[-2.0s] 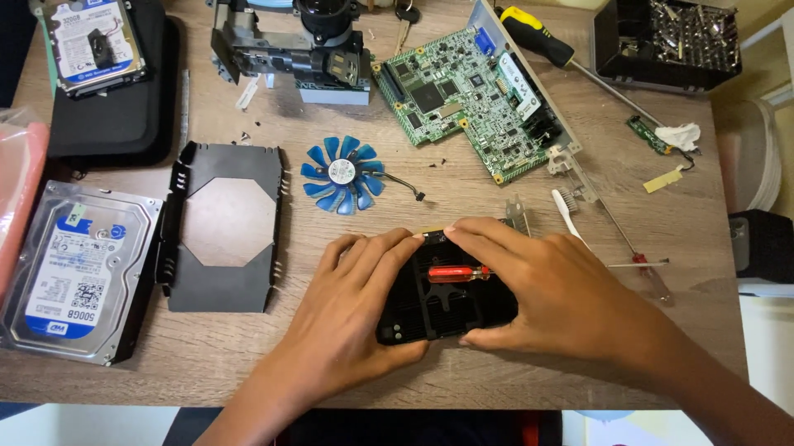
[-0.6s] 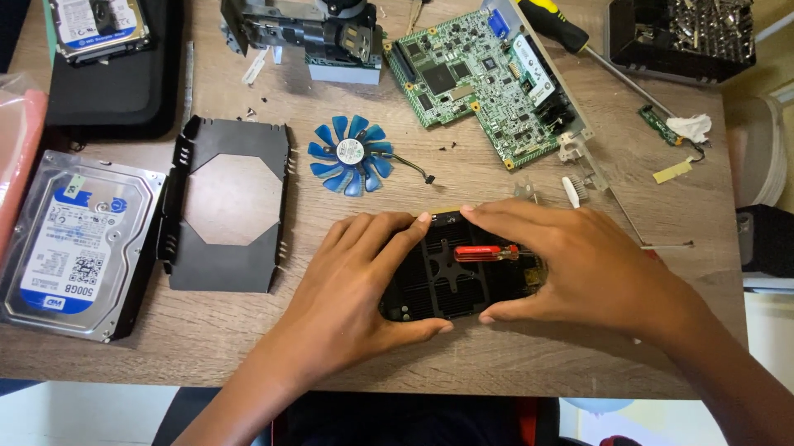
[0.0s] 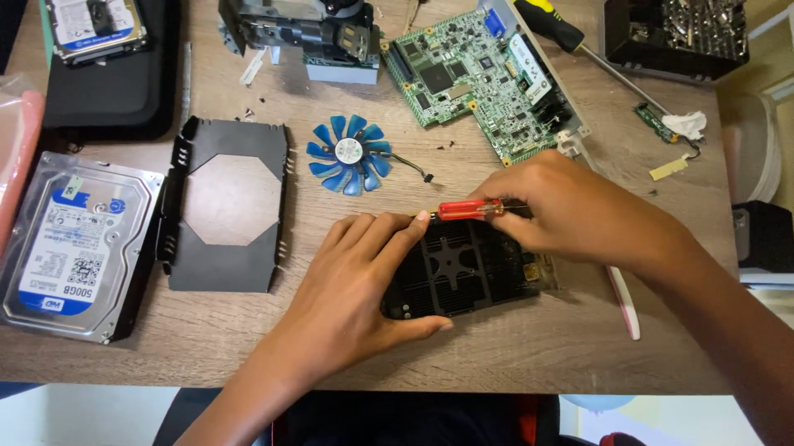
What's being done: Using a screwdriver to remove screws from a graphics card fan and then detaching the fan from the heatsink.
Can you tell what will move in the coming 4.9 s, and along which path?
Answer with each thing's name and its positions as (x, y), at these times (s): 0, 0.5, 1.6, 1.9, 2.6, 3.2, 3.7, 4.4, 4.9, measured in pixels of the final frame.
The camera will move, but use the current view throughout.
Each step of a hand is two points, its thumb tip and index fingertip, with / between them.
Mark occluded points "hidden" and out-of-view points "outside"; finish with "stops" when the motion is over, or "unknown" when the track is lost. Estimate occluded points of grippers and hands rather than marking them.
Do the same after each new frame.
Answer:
small red-handled screwdriver: (470, 209) (466, 207) (468, 202) (507, 167) (518, 142) (521, 143) (553, 137) (547, 145) (548, 145)
black fan mounting bracket: (452, 263) (452, 263) (460, 266) (479, 225) (475, 175) (473, 164) (469, 161) (453, 170) (409, 199)
blue cooling fan with cable: (349, 152) (349, 152) (349, 152) (349, 152) (349, 152) (350, 151) (342, 138) (328, 151) (317, 181)
left hand: (453, 324)/(431, 214) (450, 324)/(429, 216) (456, 324)/(425, 213) (439, 272)/(433, 216) (470, 337)/(466, 243) (367, 185)/(349, 129) (359, 164)/(340, 125) (353, 179)/(335, 136) (335, 206)/(303, 174)
right hand: (487, 221)/(466, 214) (490, 214)/(480, 222) (483, 217)/(496, 221) (500, 192)/(477, 170) (507, 172)/(511, 181) (506, 165)/(511, 172) (537, 148)/(535, 151) (532, 157)/(537, 175) (533, 158)/(537, 161)

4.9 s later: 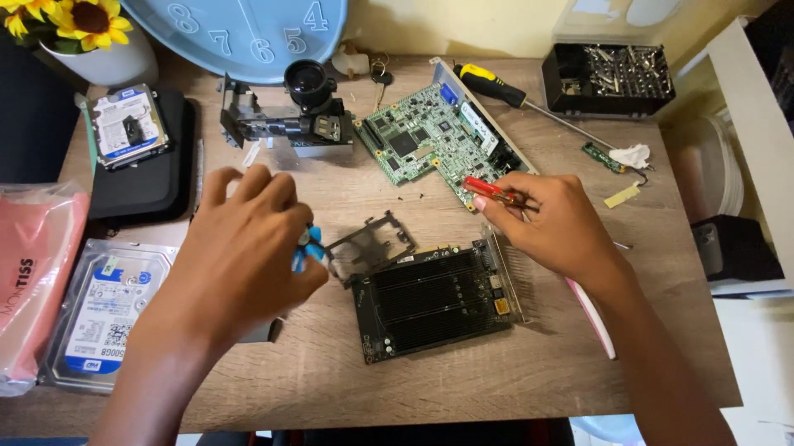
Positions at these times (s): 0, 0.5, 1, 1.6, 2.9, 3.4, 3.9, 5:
black graphics card with heatsink: (434, 300) (434, 300) (434, 300) (434, 300) (434, 300) (434, 300) (436, 297) (524, 185)
small red-handled screwdriver: (493, 191) (363, 225) (367, 174) (363, 215) (370, 160) (408, 259) (412, 273) hidden
black fan mounting bracket: (370, 249) (375, 241) (401, 208) (376, 228) (388, 234) stops
blue cooling fan with cable: (301, 240) (307, 220) (270, 213) (162, 219) (131, 234) (140, 238) (135, 236) (263, 248)
left hand: (318, 260)/(291, 236) (322, 239)/(299, 211) (293, 243)/(272, 200) (106, 226)/(143, 200) (61, 250)/(126, 194) (63, 246)/(135, 199) (65, 241)/(132, 195) (229, 260)/(247, 216)
right hand: (481, 202)/(487, 204) (367, 278)/(361, 211) (373, 220)/(356, 184) (363, 254)/(370, 221) (382, 169)/(382, 177) (395, 320)/(399, 246) (424, 358)/(418, 258) (623, 235)/(566, 191)

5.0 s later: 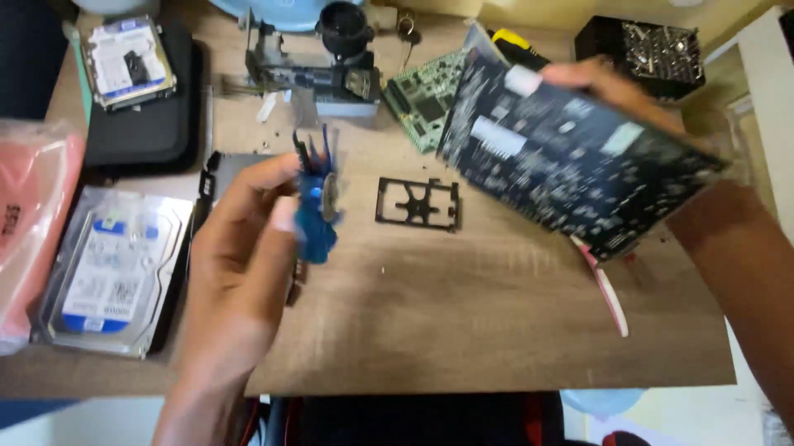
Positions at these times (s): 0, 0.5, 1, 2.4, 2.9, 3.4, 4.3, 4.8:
black graphics card with heatsink: (573, 152) (579, 167) (535, 264) (472, 295) (467, 291) (467, 308) (486, 306) (479, 297)
small red-handled screwdriver: hidden hidden (505, 205) (458, 270) (553, 261) (561, 289) (591, 301) (576, 268)
blue cooling fan with cable: (320, 196) (338, 232) (352, 226) (309, 183) (325, 198) (329, 201) (327, 205) (377, 230)
left hand: (283, 206)/(296, 160) (288, 239)/(349, 185) (314, 224)/(359, 186) (277, 208)/(297, 173) (282, 212)/(308, 172) (294, 204)/(313, 175) (294, 212)/(311, 185) (361, 234)/(376, 201)
right hand: (687, 208)/(623, 161) (561, 88)/(512, 115) (500, 288)/(486, 226) (457, 354)/(459, 254) (526, 286)/(546, 243) (549, 303)/(556, 248) (571, 299)/(585, 252) (560, 281)/(555, 248)

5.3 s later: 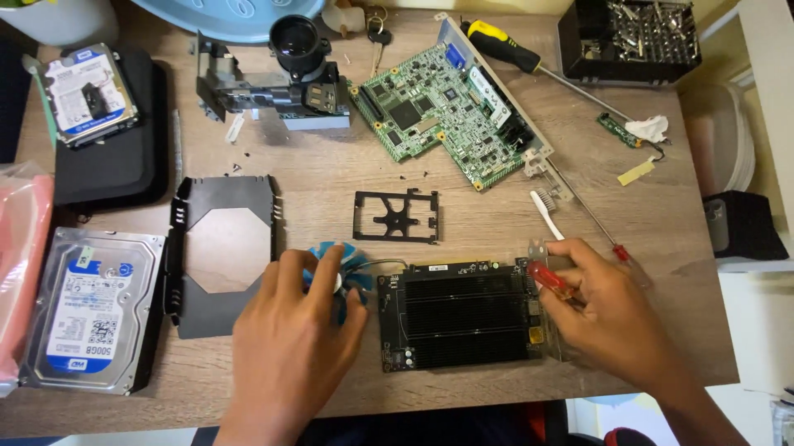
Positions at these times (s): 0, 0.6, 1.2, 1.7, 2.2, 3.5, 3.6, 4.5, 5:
black graphics card with heatsink: (462, 316) (473, 328) (475, 342) (497, 326) (476, 331) (477, 322) (476, 324) (472, 323) (469, 308)
small red-handled screwdriver: (551, 281) (599, 329) (607, 346) (596, 319) (588, 296) (565, 298) (567, 298) (607, 253) (546, 209)
left hand: (351, 291)/(338, 249) (450, 364)/(406, 264) (452, 367)/(449, 327) (446, 381)/(444, 344) (464, 393)/(467, 376) (415, 388)/(450, 346) (423, 390)/(440, 345) (390, 296)/(358, 347) (465, 390)/(406, 271)
right hand: (543, 296)/(535, 259) (572, 319)/(588, 266) (578, 328)/(600, 278) (604, 350)/(610, 260) (565, 323)/(549, 304) (558, 317)/(534, 298) (560, 320)/(540, 300) (568, 282)/(575, 300) (522, 217)/(569, 251)

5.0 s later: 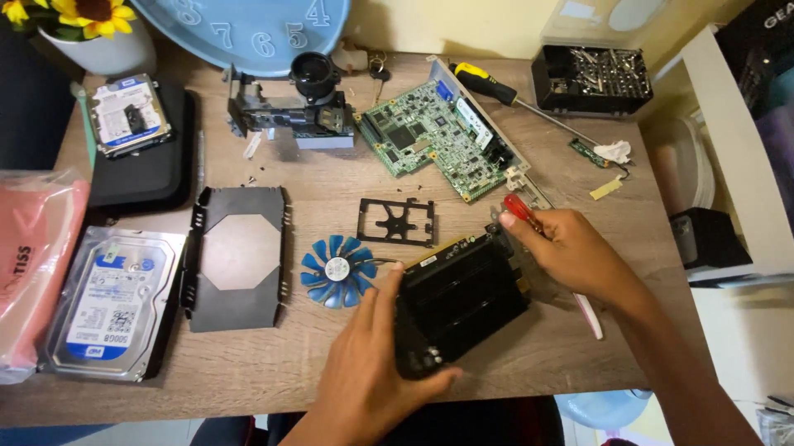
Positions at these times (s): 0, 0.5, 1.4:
small red-handled screwdriver: (522, 213) (497, 208) (500, 222)
left hand: (456, 375)/(401, 265) (462, 366)/(400, 294) (447, 362)/(398, 286)
right hand: (502, 221)/(544, 248) (500, 213)/(489, 214) (484, 265)/(505, 227)

